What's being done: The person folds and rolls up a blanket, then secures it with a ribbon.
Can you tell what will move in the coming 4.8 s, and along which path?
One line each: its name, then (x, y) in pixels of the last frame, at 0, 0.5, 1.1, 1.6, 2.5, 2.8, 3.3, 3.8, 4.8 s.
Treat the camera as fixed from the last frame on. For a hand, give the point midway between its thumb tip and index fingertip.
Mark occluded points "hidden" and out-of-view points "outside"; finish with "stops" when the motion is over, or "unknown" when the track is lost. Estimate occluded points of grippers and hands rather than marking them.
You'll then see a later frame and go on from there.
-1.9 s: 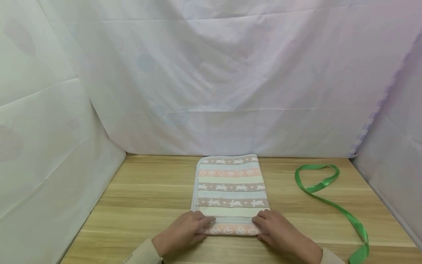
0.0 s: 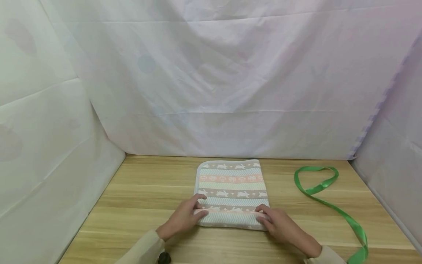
left hand: (208, 207) (207, 207) (206, 208) (207, 210) (215, 220) (214, 217) (213, 215) (213, 212) (211, 202)

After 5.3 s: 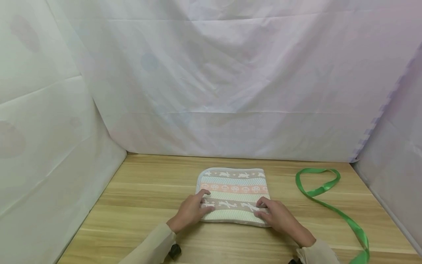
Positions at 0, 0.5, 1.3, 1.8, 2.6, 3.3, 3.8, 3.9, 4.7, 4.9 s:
left hand: (213, 203) (213, 202) (218, 211) (214, 208) (215, 206) (218, 209) (217, 205) (215, 204) (212, 197) (212, 197)

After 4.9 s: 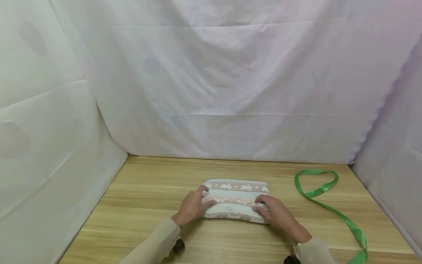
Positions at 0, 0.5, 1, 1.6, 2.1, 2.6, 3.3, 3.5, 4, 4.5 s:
left hand: (212, 198) (212, 198) (215, 203) (217, 206) (216, 206) (216, 206) (216, 206) (217, 207) (216, 203) (212, 196)

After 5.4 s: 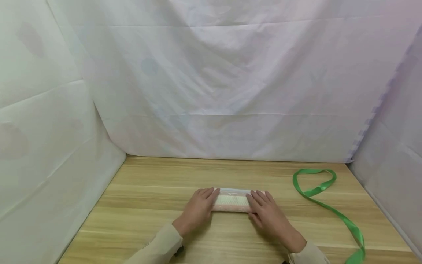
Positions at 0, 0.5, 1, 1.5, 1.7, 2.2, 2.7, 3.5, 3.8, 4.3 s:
pastel striped blanket: (233, 200) (232, 200) (232, 199) (233, 198) (233, 198) (232, 195) (232, 183) (232, 181) (232, 182) hidden
left hand: (217, 197) (220, 201) (221, 202) (222, 200) (222, 199) (219, 193) (216, 180) stops
right hand: (250, 206) (250, 206) (251, 204) (252, 201) (253, 200) (253, 195) (252, 181) (250, 180) (250, 181) (255, 179)

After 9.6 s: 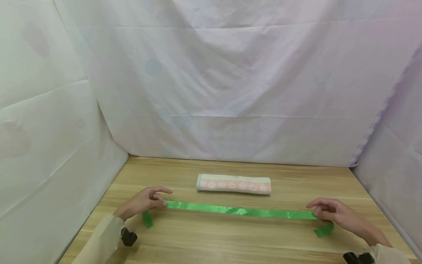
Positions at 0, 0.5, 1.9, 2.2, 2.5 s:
left hand: (168, 200) (161, 200) (162, 194) (178, 189) (193, 189)
right hand: (315, 211) (322, 213) (315, 209) (299, 203) (284, 198)

